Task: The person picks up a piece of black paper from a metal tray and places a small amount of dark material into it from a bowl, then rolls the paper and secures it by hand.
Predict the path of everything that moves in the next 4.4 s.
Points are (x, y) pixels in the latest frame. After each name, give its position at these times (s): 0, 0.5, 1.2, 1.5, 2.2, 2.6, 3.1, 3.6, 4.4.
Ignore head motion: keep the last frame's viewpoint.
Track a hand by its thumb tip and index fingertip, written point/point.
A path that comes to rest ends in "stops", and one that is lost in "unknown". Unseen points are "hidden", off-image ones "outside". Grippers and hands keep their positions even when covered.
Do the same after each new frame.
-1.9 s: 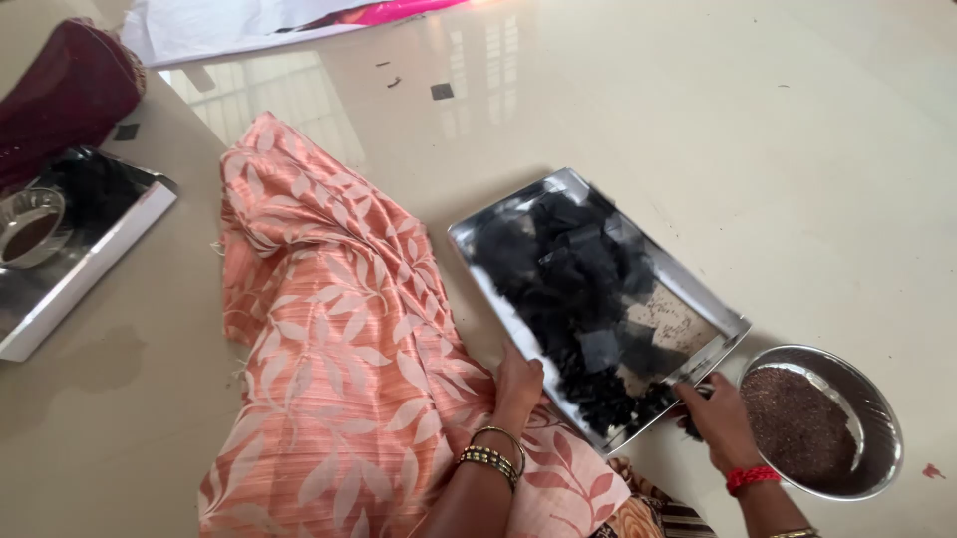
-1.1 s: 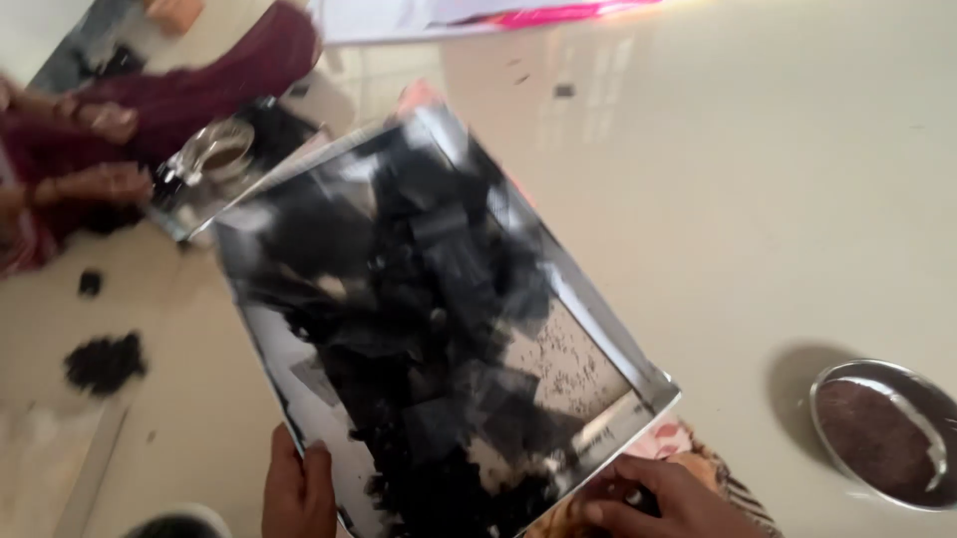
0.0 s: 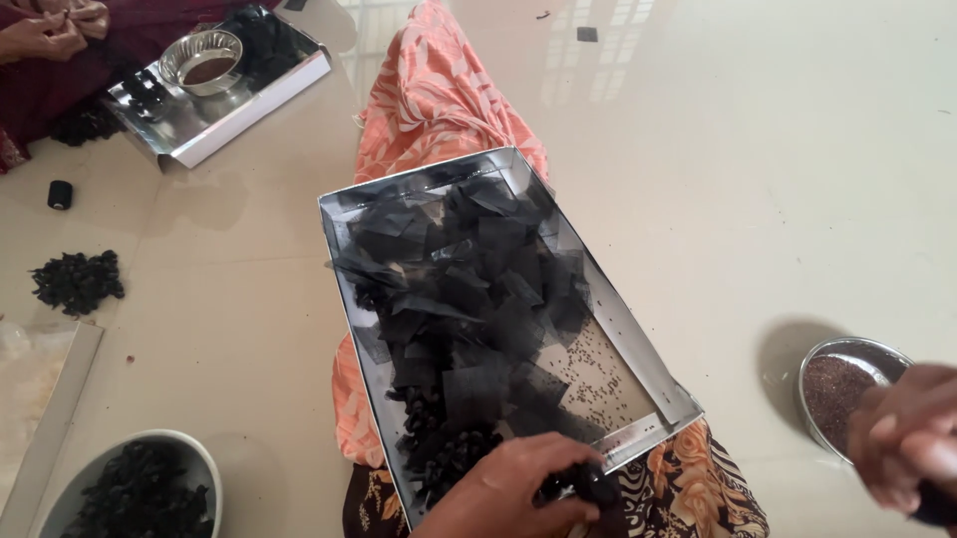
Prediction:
black thread spool: (935, 499) (892, 435) (874, 433) (827, 432) (741, 466) (735, 430) (744, 452) (758, 487) (758, 487)
string of small black bundles: (577, 483) (549, 436) (539, 440) (537, 442) (522, 465) (510, 485) (517, 480) (525, 485) (507, 475)
left hand: (591, 518)/(595, 465) (573, 458)/(576, 432) (547, 420)/(552, 424) (548, 426)/(544, 425) (554, 466)/(548, 459) (545, 488)/(540, 482) (544, 479)/(546, 463) (558, 501)/(565, 465) (544, 486)/(536, 477)
right hand: (908, 430)/(880, 426) (864, 363)/(863, 381) (833, 369)/(824, 377) (788, 378)/(781, 383) (717, 416)/(712, 451) (748, 409)/(741, 408) (631, 444)/(608, 409) (595, 452)/(580, 465) (586, 479)/(582, 467)

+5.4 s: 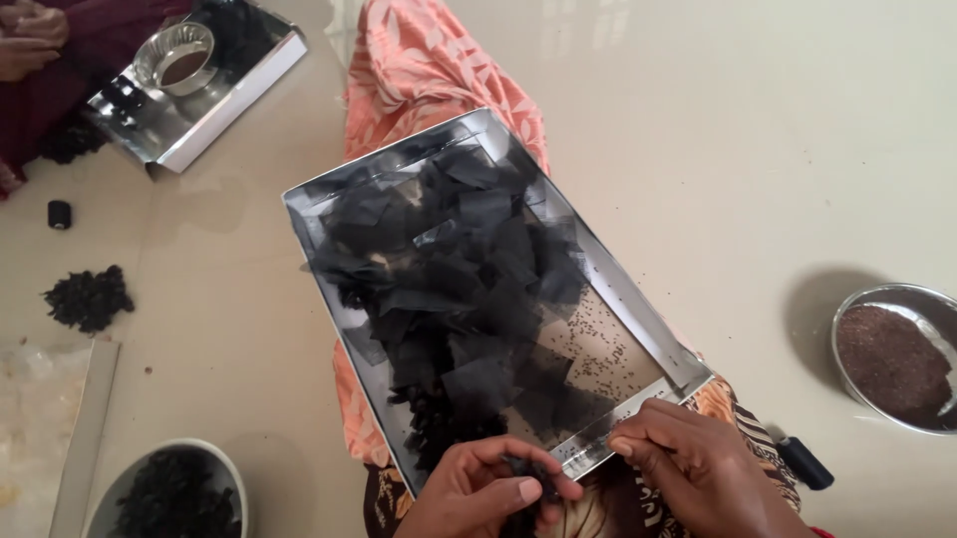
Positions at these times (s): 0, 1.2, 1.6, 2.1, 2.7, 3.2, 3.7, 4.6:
string of small black bundles: (529, 481) (545, 461) (567, 463) (572, 454) (560, 450) (539, 450) (576, 453) (599, 376)
left hand: (530, 476)/(551, 464) (558, 462)/(574, 454) (570, 473)/(575, 442) (566, 459)/(576, 440) (565, 456)/(572, 439) (567, 454)/(568, 438) (608, 456)/(603, 434) (627, 393)/(614, 360)
right hand: (617, 449)/(618, 439) (593, 496)/(581, 460) (598, 511)/(585, 459) (612, 485)/(598, 446) (666, 430)/(655, 408) (631, 457)/(616, 444) (642, 422)/(627, 417) (663, 368)/(649, 353)

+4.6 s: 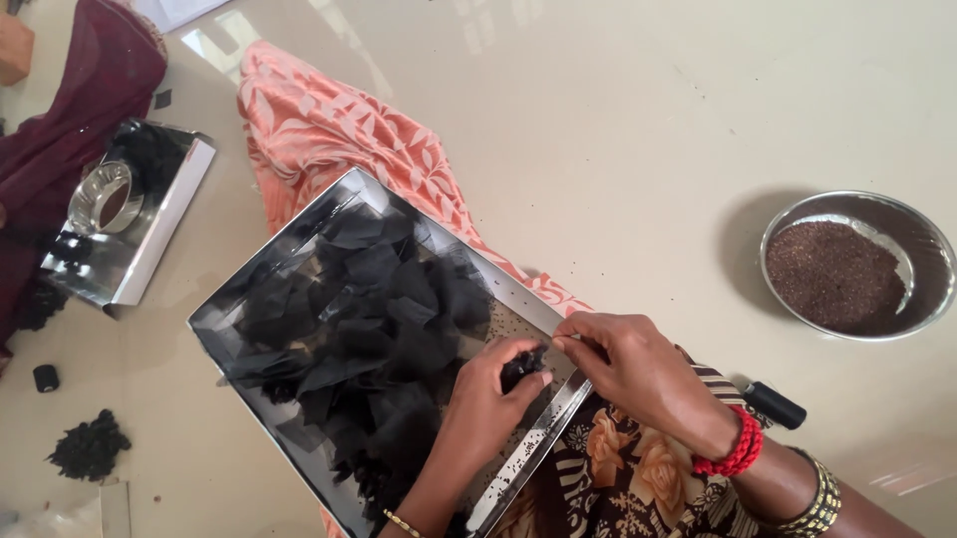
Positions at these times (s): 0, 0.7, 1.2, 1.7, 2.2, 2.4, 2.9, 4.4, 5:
string of small black bundles: (522, 368) (515, 366) (521, 358) (521, 351) (522, 350) (527, 344) (526, 342) (540, 342) (542, 342)
left hand: (548, 376)/(534, 348) (532, 364)/(531, 351) (533, 360)/(529, 341) (534, 356)/(526, 341) (532, 350)/(528, 340) (536, 346)/(531, 340) (536, 348)/(523, 329) (538, 346)/(529, 335) (539, 342)/(534, 334)
right hand: (563, 346)/(554, 335) (548, 345)/(552, 339) (534, 328)/(549, 330) (530, 357)/(527, 341) (542, 350)/(549, 340) (539, 354)/(536, 336) (541, 353)/(537, 341) (543, 350)/(535, 337) (569, 349)/(549, 316)

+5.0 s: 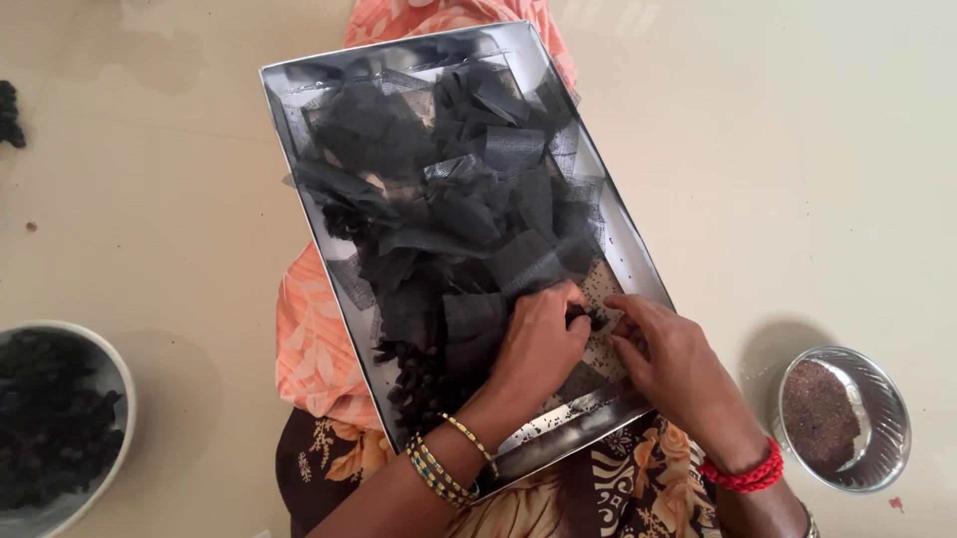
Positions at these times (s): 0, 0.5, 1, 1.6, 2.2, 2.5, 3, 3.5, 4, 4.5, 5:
string of small black bundles: (588, 317) (590, 318) (584, 308) (574, 342) (560, 374) (547, 361) (543, 368) (544, 415) (512, 426) (518, 434) (504, 430)
thin black paper square: hidden hidden hidden hidden hidden hidden hidden hidden hidden (560, 309) (604, 305)
left hand: (587, 315)/(581, 306) (591, 318)/(583, 307) (599, 313)/(605, 307) (600, 338)/(595, 336) (607, 384)/(619, 372) (588, 368)/(585, 369) (587, 378)/(581, 378) (568, 423)/(560, 416) (550, 425)/(550, 428) (545, 429)/(541, 421) (544, 410)/(542, 396)
right hand: (616, 338)/(610, 297) (617, 339)/(610, 309) (632, 338)/(624, 326) (652, 363)/(633, 326) (651, 337)/(636, 335) (683, 380)/(656, 371) (741, 416)/(727, 424) (720, 323)/(717, 282) (610, 316)/(590, 299) (574, 321)/(585, 314) (623, 317)/(605, 301)

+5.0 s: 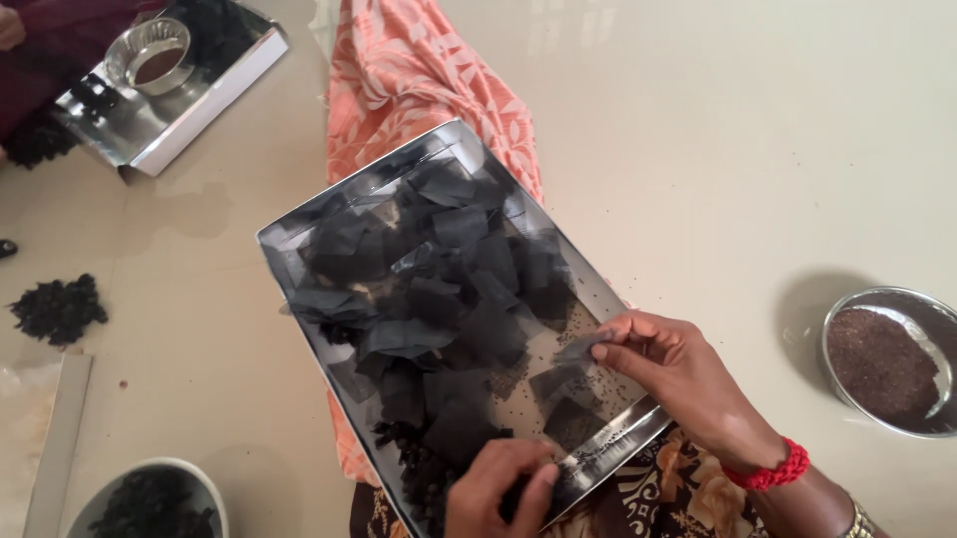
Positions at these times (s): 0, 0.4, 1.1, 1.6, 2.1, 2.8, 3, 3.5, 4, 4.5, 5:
steel bowl of brown seeds: (900, 362) (900, 362) (887, 361) (717, 319) (705, 342) stops
thin black paper square: (582, 351) (532, 412) (514, 422) (521, 431) (537, 440) (539, 438) (541, 438) (551, 435) (560, 443) stops
left hand: (551, 466)/(547, 451) (511, 420)/(508, 393) (498, 407)/(509, 397) (506, 412)/(518, 406) (522, 424)/(538, 417) (522, 425)/(543, 412) (523, 425)/(543, 412) (533, 422)/(553, 409) (548, 425)/(568, 416) stops
right hand: (601, 360)/(583, 346) (552, 411)/(545, 399) (797, 394)/(818, 380) (691, 378)/(690, 374) (699, 359)/(686, 346) (686, 351)/(681, 344) (705, 341)/(690, 340) (710, 348)/(703, 343) (573, 438)/(562, 426) (579, 427)/(563, 415) (595, 447)/(576, 428)

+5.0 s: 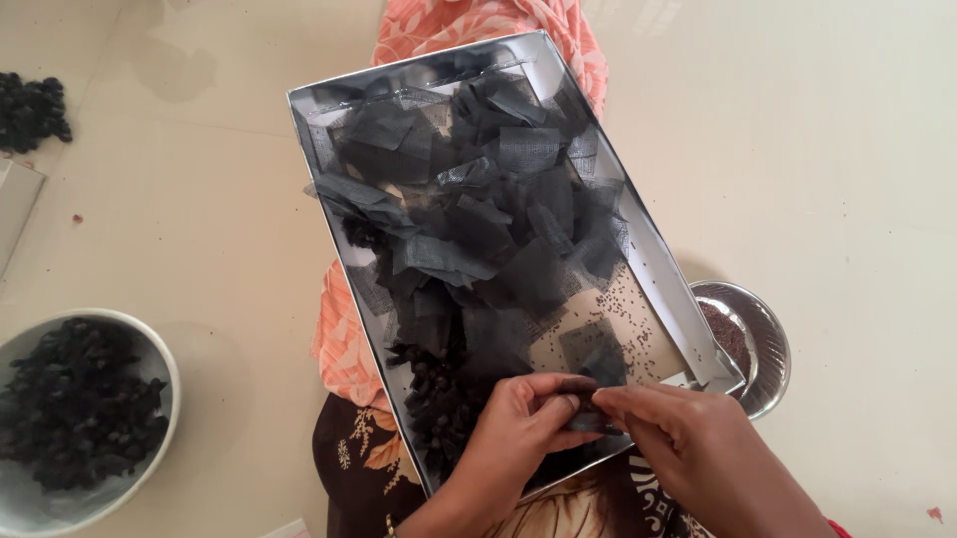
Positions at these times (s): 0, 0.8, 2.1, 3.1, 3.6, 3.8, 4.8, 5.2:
right hand: (626, 421)/(607, 399) (635, 391)/(623, 369) (609, 403)/(593, 392) (613, 432)/(598, 395) (651, 409)/(647, 398) (764, 363)/(758, 349) (650, 436)/(618, 403) (627, 445)/(610, 417)

